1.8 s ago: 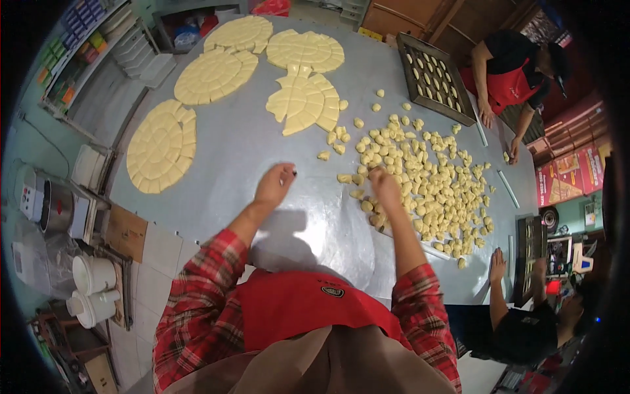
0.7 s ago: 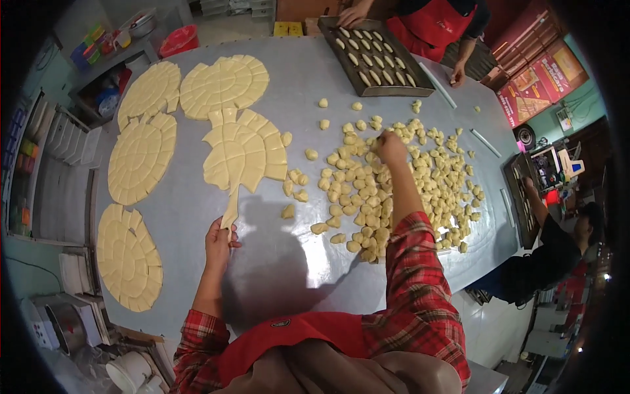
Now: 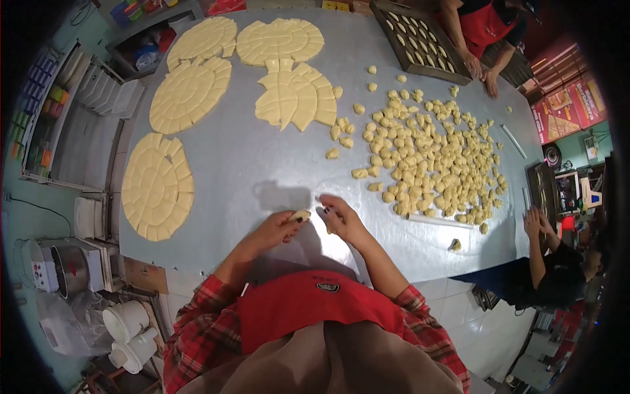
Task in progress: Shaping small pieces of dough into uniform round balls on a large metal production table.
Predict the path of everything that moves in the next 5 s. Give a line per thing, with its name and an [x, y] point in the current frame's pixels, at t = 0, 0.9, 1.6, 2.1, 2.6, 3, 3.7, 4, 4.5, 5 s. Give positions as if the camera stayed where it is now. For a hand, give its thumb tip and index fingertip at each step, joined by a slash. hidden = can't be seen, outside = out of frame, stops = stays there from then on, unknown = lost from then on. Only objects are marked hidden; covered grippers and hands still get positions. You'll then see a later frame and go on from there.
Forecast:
small yellow dough piece: [263, 111] [263, 111] [263, 111] [265, 112] [271, 111] [240, 161] [279, 219] [303, 252] [324, 244] [308, 241]
left hand: [299, 217]/[302, 223] [282, 247]/[281, 223] [318, 196]/[311, 174] [275, 110]/[252, 104] [276, 108]/[266, 104] [244, 161]/[240, 158] [272, 244]/[274, 245] [305, 247]/[308, 252] [321, 239]/[320, 243] [303, 214]/[297, 191]
right hand: [321, 219]/[317, 202] [360, 265]/[361, 242] [321, 211]/[321, 189] [319, 213]/[312, 198] [320, 233]/[310, 220] [330, 244]/[320, 233] [285, 252]/[275, 240] [308, 262]/[305, 244] [339, 267]/[339, 263] [351, 240]/[351, 220]

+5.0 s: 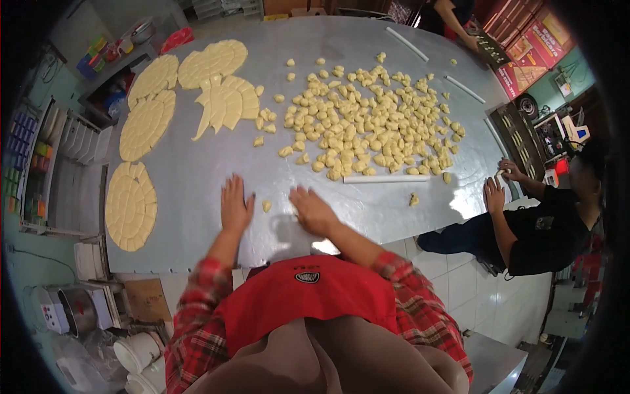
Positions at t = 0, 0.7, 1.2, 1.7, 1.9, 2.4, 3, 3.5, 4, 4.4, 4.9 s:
small yellow dough piece: [246, 218] [233, 220] hidden hidden hidden hidden hidden hidden hidden hidden hidden
small yellow dough piece: [202, 128] [202, 128] [202, 128] [201, 127] [201, 126] [200, 126] [234, 164] hidden hidden hidden hidden
left hand: [251, 202]/[241, 182] [239, 217]/[237, 211] [226, 136]/[224, 133] [226, 108]/[231, 111] [234, 100]/[238, 106] [226, 114]/[224, 111] [230, 166]/[233, 161] [273, 247]/[275, 254] [283, 239]/[284, 252] [242, 232]/[236, 218] [237, 225]/[236, 209]
right hand: [300, 218]/[295, 199] [327, 229]/[319, 223] [398, 153]/[405, 135] [321, 268]/[326, 251] [325, 280]/[330, 264] [312, 295]/[316, 283] [297, 273]/[295, 256] [270, 258]/[262, 241] [286, 248]/[286, 239] [330, 236]/[321, 219] [333, 238]/[324, 222]

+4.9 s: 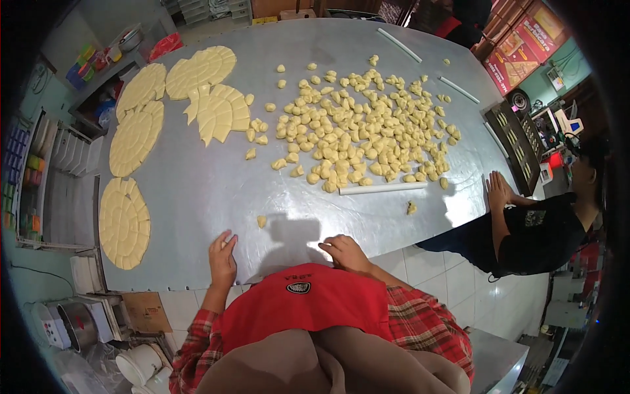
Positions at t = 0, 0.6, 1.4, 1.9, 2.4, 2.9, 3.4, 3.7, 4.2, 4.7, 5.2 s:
small yellow dough piece: [191, 111] [191, 111] [173, 129] hidden hidden hidden hidden [208, 245] hidden hidden hidden
left hand: [229, 244]/[226, 228] [195, 146]/[195, 147] [172, 130]/[173, 129] [262, 228]/[264, 235] [294, 250]/[290, 261] [217, 226]/[208, 213] [221, 230]/[216, 213] [204, 241]/[198, 231] [266, 222]/[268, 219] [206, 138]/[198, 142] [206, 133]/[209, 135]
right hand: [328, 251]/[318, 236] [373, 122]/[375, 96] [309, 227]/[300, 217] [271, 248]/[255, 227] [299, 265]/[302, 258] [313, 247]/[312, 229] [289, 247]/[285, 225] [315, 248]/[311, 232] [344, 202]/[341, 199] [371, 202]/[367, 182] [342, 217]/[335, 203]

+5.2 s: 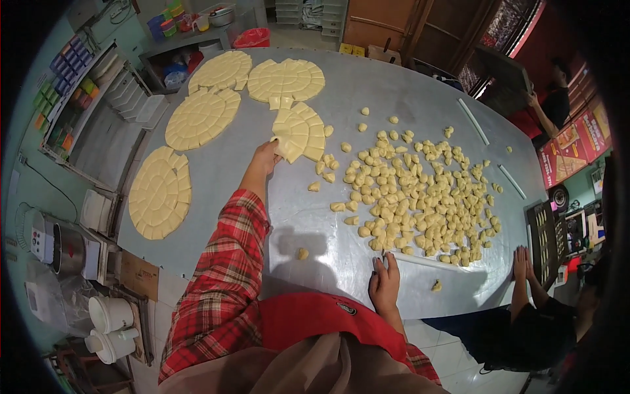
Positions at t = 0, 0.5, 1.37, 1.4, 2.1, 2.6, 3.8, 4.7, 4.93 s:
small yellow dough piece: [279, 146] [252, 204] [241, 304] [241, 317] hidden hidden hidden hidden hidden
elongated yellow dough strip: [282, 129] [277, 149] [260, 223] [260, 222] [258, 230] [258, 230] [264, 224] [316, 300] [316, 295]
left hand: [279, 142]/[281, 145] [253, 213]/[250, 217] [235, 311]/[236, 317] [232, 315]/[233, 322] [298, 288]/[300, 294] [285, 274]/[285, 253] [265, 240]/[258, 236] [304, 285]/[305, 294] [305, 286]/[305, 295]
right hand: [378, 274]/[378, 260] [374, 273]/[372, 261] [270, 239]/[259, 228] [270, 239]/[259, 228] [307, 295]/[300, 284] [356, 296]/[357, 276] [448, 263]/[454, 249] [308, 296]/[303, 280] [314, 300]/[315, 292]

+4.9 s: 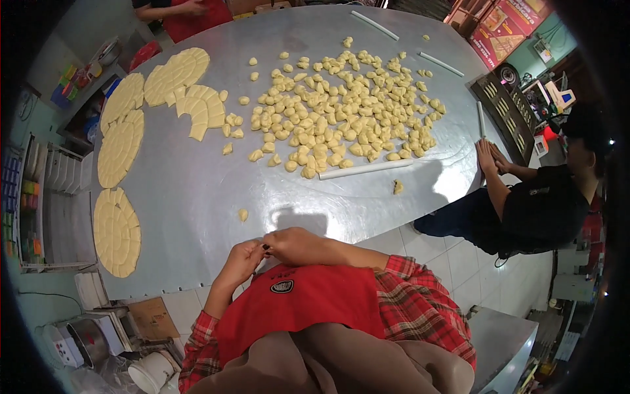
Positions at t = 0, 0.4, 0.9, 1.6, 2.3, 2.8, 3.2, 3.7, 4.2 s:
small yellow dough piece: hidden hidden [197, 128] [197, 128] [240, 208] hidden hidden hidden hidden
left hand: [260, 245]/[266, 254] [228, 234]/[216, 218] [232, 213]/[228, 198] [216, 132]/[202, 123] [242, 208]/[248, 204] [219, 244]/[212, 230] [217, 208]/[209, 199] [237, 154]/[238, 155] [207, 129]/[204, 126]
right hand: [272, 253]/[270, 246] [315, 234]/[307, 216] [296, 219]/[285, 202] [311, 108]/[305, 88] [253, 215]/[234, 193] [314, 229]/[306, 217] [301, 213]/[291, 199] [290, 136]/[284, 125] [256, 188]/[240, 179]

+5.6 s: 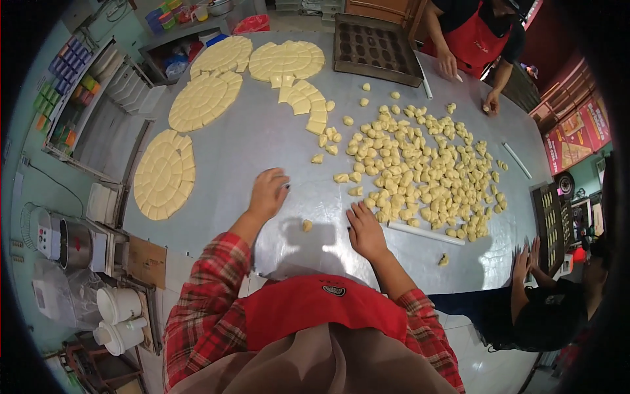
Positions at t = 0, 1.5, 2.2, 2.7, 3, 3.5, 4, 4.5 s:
small yellow dough piece: [300, 107] [305, 178] [272, 209] [261, 196] [254, 187] hidden hidden hidden
small yellow dough piece: hidden [282, 96] [282, 96] [282, 96] [282, 96] [290, 98] [246, 110] [260, 222]
left hand: [284, 196]/[284, 184] [296, 176]/[297, 178] [274, 219]/[280, 219] [276, 194]/[275, 180] [265, 193]/[263, 179] [291, 102]/[282, 99] [249, 110]/[252, 111] [259, 221]/[262, 225]
right hand: [352, 232]/[350, 215] [324, 216]/[323, 189] [318, 259]/[319, 253] [336, 235]/[337, 218] [359, 243]/[357, 237] [335, 236]/[339, 217] [330, 237]/[329, 223] [262, 233]/[258, 206]

